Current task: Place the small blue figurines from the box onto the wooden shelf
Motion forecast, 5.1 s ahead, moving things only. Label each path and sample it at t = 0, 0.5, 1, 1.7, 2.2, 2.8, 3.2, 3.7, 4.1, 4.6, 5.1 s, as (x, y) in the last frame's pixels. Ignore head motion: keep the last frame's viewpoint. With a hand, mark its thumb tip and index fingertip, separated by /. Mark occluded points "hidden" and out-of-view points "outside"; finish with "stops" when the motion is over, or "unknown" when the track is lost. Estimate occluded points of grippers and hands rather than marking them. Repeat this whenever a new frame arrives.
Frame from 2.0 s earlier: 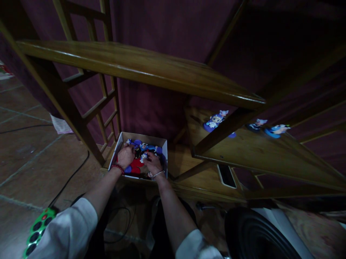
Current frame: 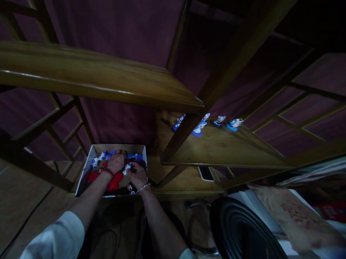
small white and purple figurine: (127, 168) (129, 168) (125, 169) (120, 162) (120, 161) (120, 162) (122, 161) (126, 159) (131, 159) (131, 165) (129, 168)
left hand: (124, 159)/(126, 156) (125, 159)/(127, 157) (122, 163)/(126, 157) (116, 163)/(119, 159) (113, 164)/(114, 158) (109, 161)/(111, 158) (109, 159)/(112, 157) (112, 159)/(115, 156) (117, 165)/(121, 163) (122, 171)/(126, 169) (121, 174)/(123, 173)
right hand: (127, 170)/(127, 164) (130, 169)/(130, 163) (126, 170)/(125, 164) (122, 164)/(121, 158) (122, 163)/(122, 157) (122, 165)/(121, 157) (123, 164)/(123, 157) (124, 162)/(126, 158) (130, 163)/(132, 158) (130, 166)/(131, 160) (128, 171)/(127, 165)

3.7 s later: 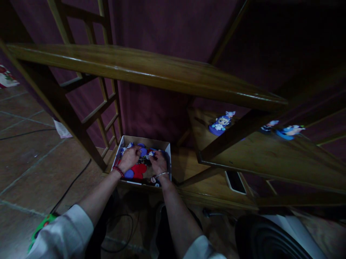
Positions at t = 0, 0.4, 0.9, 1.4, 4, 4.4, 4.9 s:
small white and purple figurine: (151, 153) (156, 154) (156, 159) (154, 162) (153, 170) (153, 168) (153, 166)
left hand: (141, 151)/(142, 149) (144, 157)/(147, 157) (148, 164)/(152, 163) (147, 167)/(149, 165) (148, 171)/(149, 167) unknown
right hand: (150, 156)/(151, 153) (155, 157)/(157, 154) (156, 161)/(156, 156) (153, 165)/(152, 160) (150, 171)/(149, 169) (150, 169)/(149, 167) (151, 169)/(150, 163)

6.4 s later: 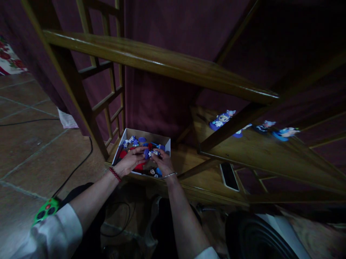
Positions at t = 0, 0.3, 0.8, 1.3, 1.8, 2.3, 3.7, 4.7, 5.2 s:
left hand: (147, 156)/(148, 148) (147, 154)/(148, 145) (148, 155)/(148, 145) (149, 155)/(149, 146) (149, 155)/(149, 146) (149, 155)/(150, 146) (150, 157)/(150, 149) (148, 165)/(154, 164) (148, 165)/(150, 166)
right hand: (152, 153)/(153, 150) (152, 151)/(153, 149) (151, 153)/(152, 148) (151, 153)/(151, 149) (151, 151)/(151, 150) (151, 151)/(151, 151) (152, 156)/(152, 151) (154, 163)/(152, 159) (154, 163)/(151, 158)

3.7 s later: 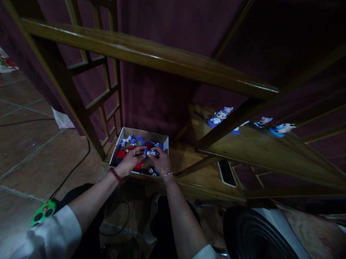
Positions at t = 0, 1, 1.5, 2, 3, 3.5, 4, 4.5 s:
small white and purple figurine: (154, 153) (153, 159) (152, 159) (150, 159) (147, 159) (148, 159) stops
left hand: (148, 156)/(147, 148) (146, 164)/(152, 163) (146, 164)/(148, 165) (144, 163)/(147, 168) (139, 162)/(143, 162) (140, 160)/(144, 160) (141, 162)/(145, 161) (139, 163)/(143, 160)
right hand: (150, 154)/(150, 150) (152, 161)/(150, 158) (153, 162)/(149, 157) (151, 161)/(148, 157) stops

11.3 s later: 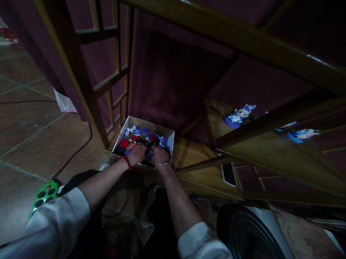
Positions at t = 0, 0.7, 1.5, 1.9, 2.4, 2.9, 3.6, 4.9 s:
small white and purple figurine: (151, 151) hidden hidden (151, 153) (153, 153) (153, 153) (153, 154) (150, 166)
left hand: (142, 154)/(147, 156) (144, 153)/(148, 153) (146, 151)/(149, 152) (145, 152)/(148, 151) (146, 153)/(149, 152) (146, 152)/(149, 151) (147, 153)/(150, 152) (140, 171)/(147, 165)
right hand: (154, 153)/(150, 150) (153, 155)/(150, 151) (152, 153)/(150, 151) (155, 155)/(150, 150) (157, 156)/(152, 151) (155, 155)/(153, 152) (154, 158)/(152, 153) (149, 169)/(148, 160)

